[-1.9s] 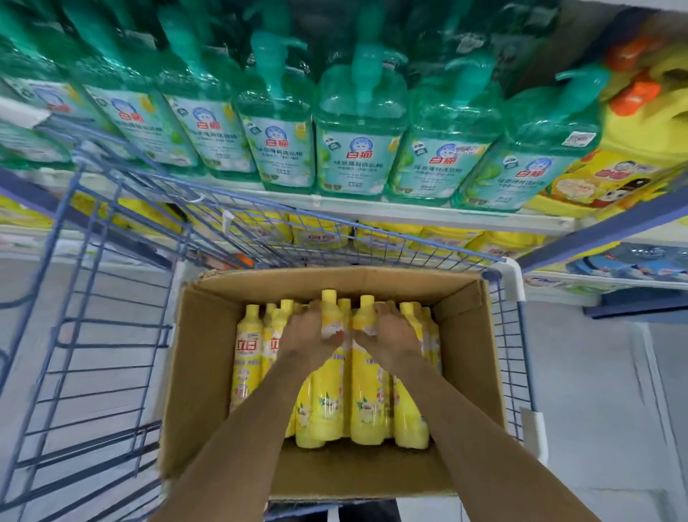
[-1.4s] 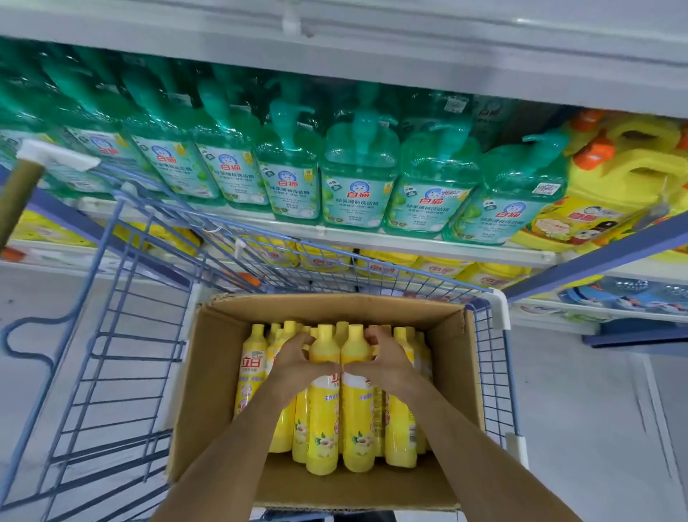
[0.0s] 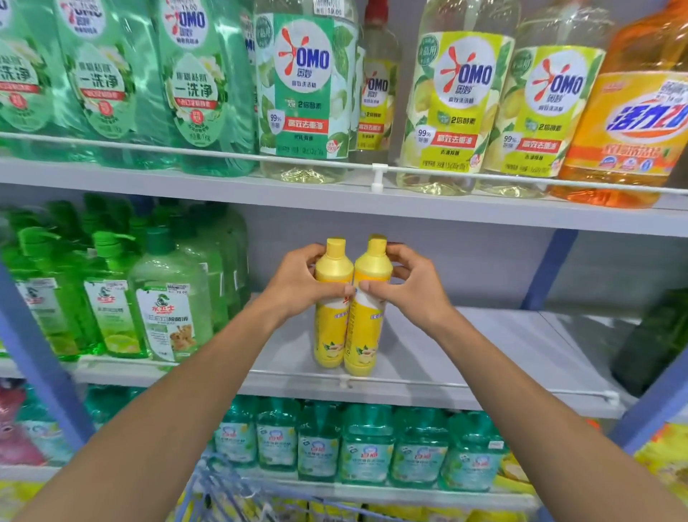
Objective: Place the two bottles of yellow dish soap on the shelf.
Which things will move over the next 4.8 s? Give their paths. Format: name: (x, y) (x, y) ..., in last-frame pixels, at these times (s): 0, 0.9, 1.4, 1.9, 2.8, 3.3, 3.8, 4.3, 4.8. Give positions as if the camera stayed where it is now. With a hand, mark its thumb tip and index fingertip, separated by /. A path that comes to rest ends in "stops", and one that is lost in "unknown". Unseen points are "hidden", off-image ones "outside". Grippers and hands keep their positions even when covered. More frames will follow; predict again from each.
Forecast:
yellow dish soap bottle: (332, 305) (345, 305) (345, 293) (350, 269) (350, 258) stops
yellow dish soap bottle: (368, 307) (377, 307) (376, 296) (377, 272) (377, 260) stops
left hand: (350, 292)/(338, 261) (353, 332)/(337, 304) (353, 335)/(340, 310) (360, 310)/(345, 297) (358, 302)/(345, 289) (357, 302)/(344, 288) (351, 305)/(331, 287) (362, 369)/(339, 334) outside
right hand: (362, 284)/(376, 250) (361, 336)/(380, 308) (359, 340)/(372, 321) (362, 316)/(376, 304) (362, 300)/(374, 292) (362, 301)/(375, 292) (375, 303)/(391, 290) (387, 358)/(397, 325) outside

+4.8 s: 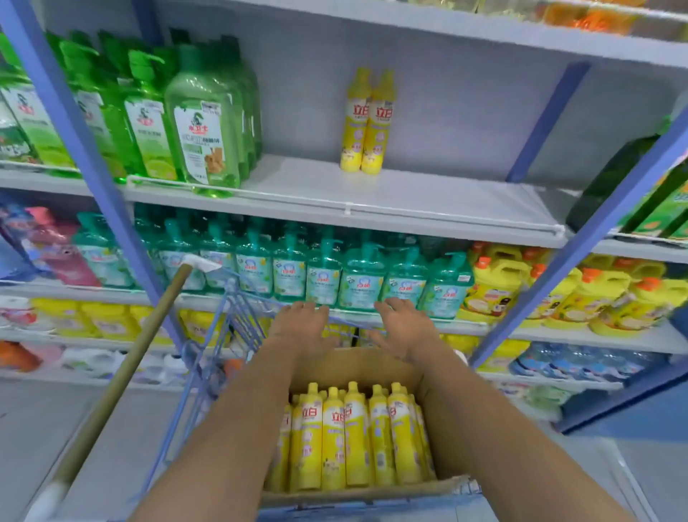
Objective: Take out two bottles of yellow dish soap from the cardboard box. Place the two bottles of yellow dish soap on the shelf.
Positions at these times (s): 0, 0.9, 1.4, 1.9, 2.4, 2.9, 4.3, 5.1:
yellow dish soap bottle: (311, 436) (311, 434) (314, 436) (334, 314) (369, 169) (380, 104) (357, 141) (354, 128)
yellow dish soap bottle: (356, 434) (357, 429) (355, 426) (358, 320) (403, 172) (409, 110) (386, 143) (379, 134)
left hand: (339, 336)/(323, 310) (321, 411)/(308, 399) (325, 417)/(312, 400) (341, 309)/(332, 286) (377, 164)/(362, 134) (386, 96)/(367, 70) (360, 178)/(349, 157) (359, 157)/(347, 144)
right hand: (366, 327)/(377, 301) (348, 407)/(363, 402) (342, 407)/(357, 390) (347, 317)/(363, 292) (393, 170)/(400, 139) (398, 112)/(408, 81) (372, 175)/(389, 155) (366, 164)/(379, 154)

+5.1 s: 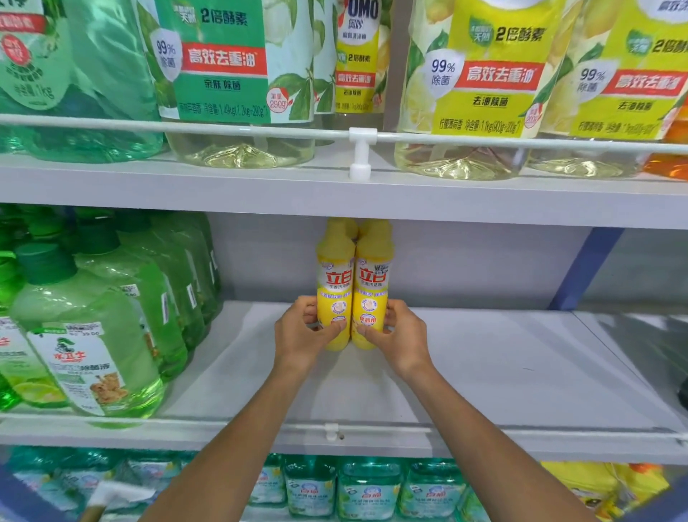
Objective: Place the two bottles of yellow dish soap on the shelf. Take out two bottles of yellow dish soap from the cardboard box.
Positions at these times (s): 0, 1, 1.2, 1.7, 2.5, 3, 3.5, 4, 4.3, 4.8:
yellow dish soap bottle: (335, 285) (337, 281) (338, 264) stops
yellow dish soap bottle: (372, 285) (372, 281) (372, 265) stops
yellow dish soap bottle: outside outside outside outside outside outside outside outside outside (322, 381)
yellow dish soap bottle: outside outside outside outside outside outside outside outside outside (386, 376)
left hand: (346, 323)/(327, 303) (348, 314)/(324, 291) (342, 327)/(312, 301) (353, 451)/(322, 391) outside outside outside outside outside/(304, 492) (344, 339)/(325, 287)
right hand: (357, 327)/(375, 307) (359, 322)/(372, 301) (369, 327)/(387, 305) (383, 439)/(395, 374) outside outside outside outside outside/(382, 470) (368, 328)/(393, 269)

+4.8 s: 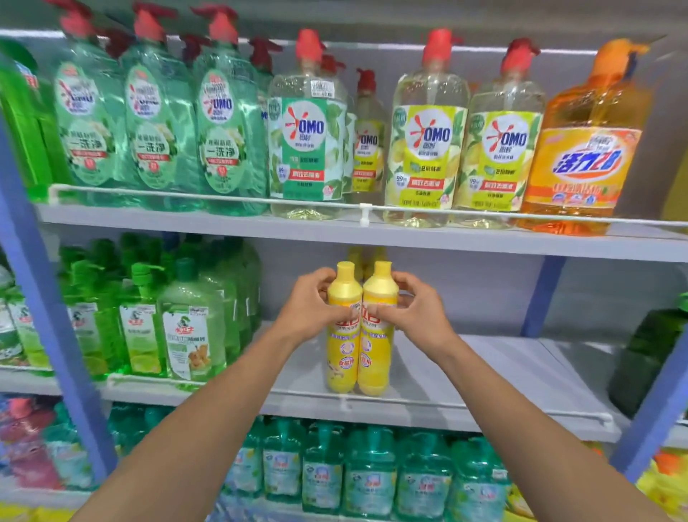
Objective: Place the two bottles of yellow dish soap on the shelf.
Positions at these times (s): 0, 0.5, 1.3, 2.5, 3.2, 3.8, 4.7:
yellow dish soap bottle: (343, 327) (348, 327) (346, 328) (348, 307) (349, 305) (350, 306) (336, 332)
yellow dish soap bottle: (377, 328) (378, 329) (375, 329) (374, 308) (374, 306) (376, 306) (365, 334)
left hand: (354, 317)/(344, 288) (360, 318)/(348, 290) (355, 365)/(340, 343) (356, 341)/(341, 324) (355, 336)/(345, 321) (356, 336)/(342, 322) outside/(304, 506)
right hand: (369, 310)/(384, 280) (370, 321)/(386, 290) (360, 361)/(381, 341) (361, 344)/(376, 329) (363, 339)/(377, 326) (364, 339)/(379, 328) outside/(369, 501)

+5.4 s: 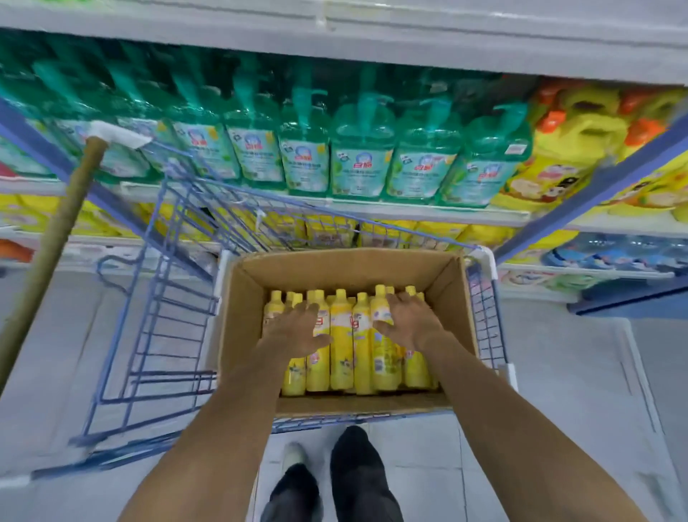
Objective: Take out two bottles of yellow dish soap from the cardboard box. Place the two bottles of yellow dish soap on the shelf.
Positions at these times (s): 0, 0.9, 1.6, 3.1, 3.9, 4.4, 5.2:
yellow dish soap bottle: (318, 342) (317, 349) (317, 345) outside outside outside outside
yellow dish soap bottle: (384, 339) (384, 344) (374, 342) outside outside outside outside
left hand: (330, 333)/(313, 301) (330, 313)/(323, 291) (331, 320)/(321, 307) outside outside outside outside
right hand: (375, 321)/(392, 297) (370, 305)/(381, 288) (354, 315)/(366, 293) outside outside outside outside

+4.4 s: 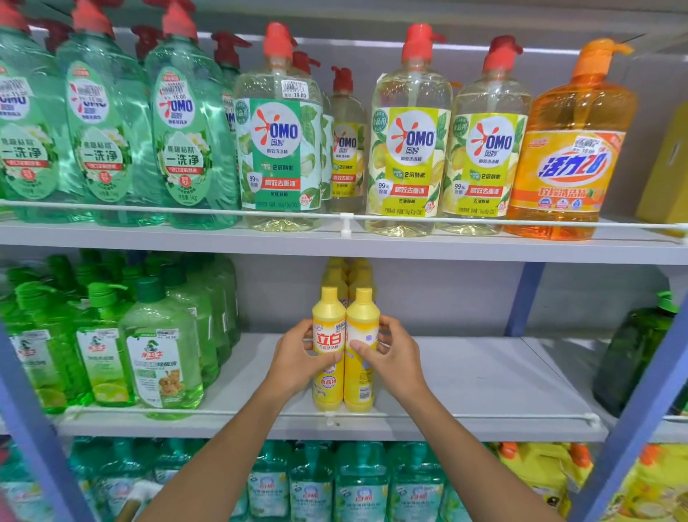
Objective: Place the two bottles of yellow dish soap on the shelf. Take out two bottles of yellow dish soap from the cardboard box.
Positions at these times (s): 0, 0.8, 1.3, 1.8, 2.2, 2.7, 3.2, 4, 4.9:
yellow dish soap bottle: (328, 349) (330, 345) (331, 343) (331, 341) (333, 335) (333, 333) (332, 337) (332, 337) hidden
yellow dish soap bottle: (361, 350) (362, 347) (362, 346) (361, 343) (363, 336) (363, 334) (362, 336) (362, 336) hidden
left hand: (343, 355)/(329, 326) (344, 351)/(327, 326) (342, 353)/(325, 329) (342, 357)/(323, 337) (343, 352)/(323, 334) (346, 351)/(326, 334) (344, 438)/(328, 391) outside outside
right hand: (353, 344)/(369, 320) (354, 355)/(367, 329) (353, 367)/(367, 343) (355, 364)/(369, 345) (357, 356)/(367, 339) (356, 357)/(366, 340) (366, 416)/(373, 385) outside outside

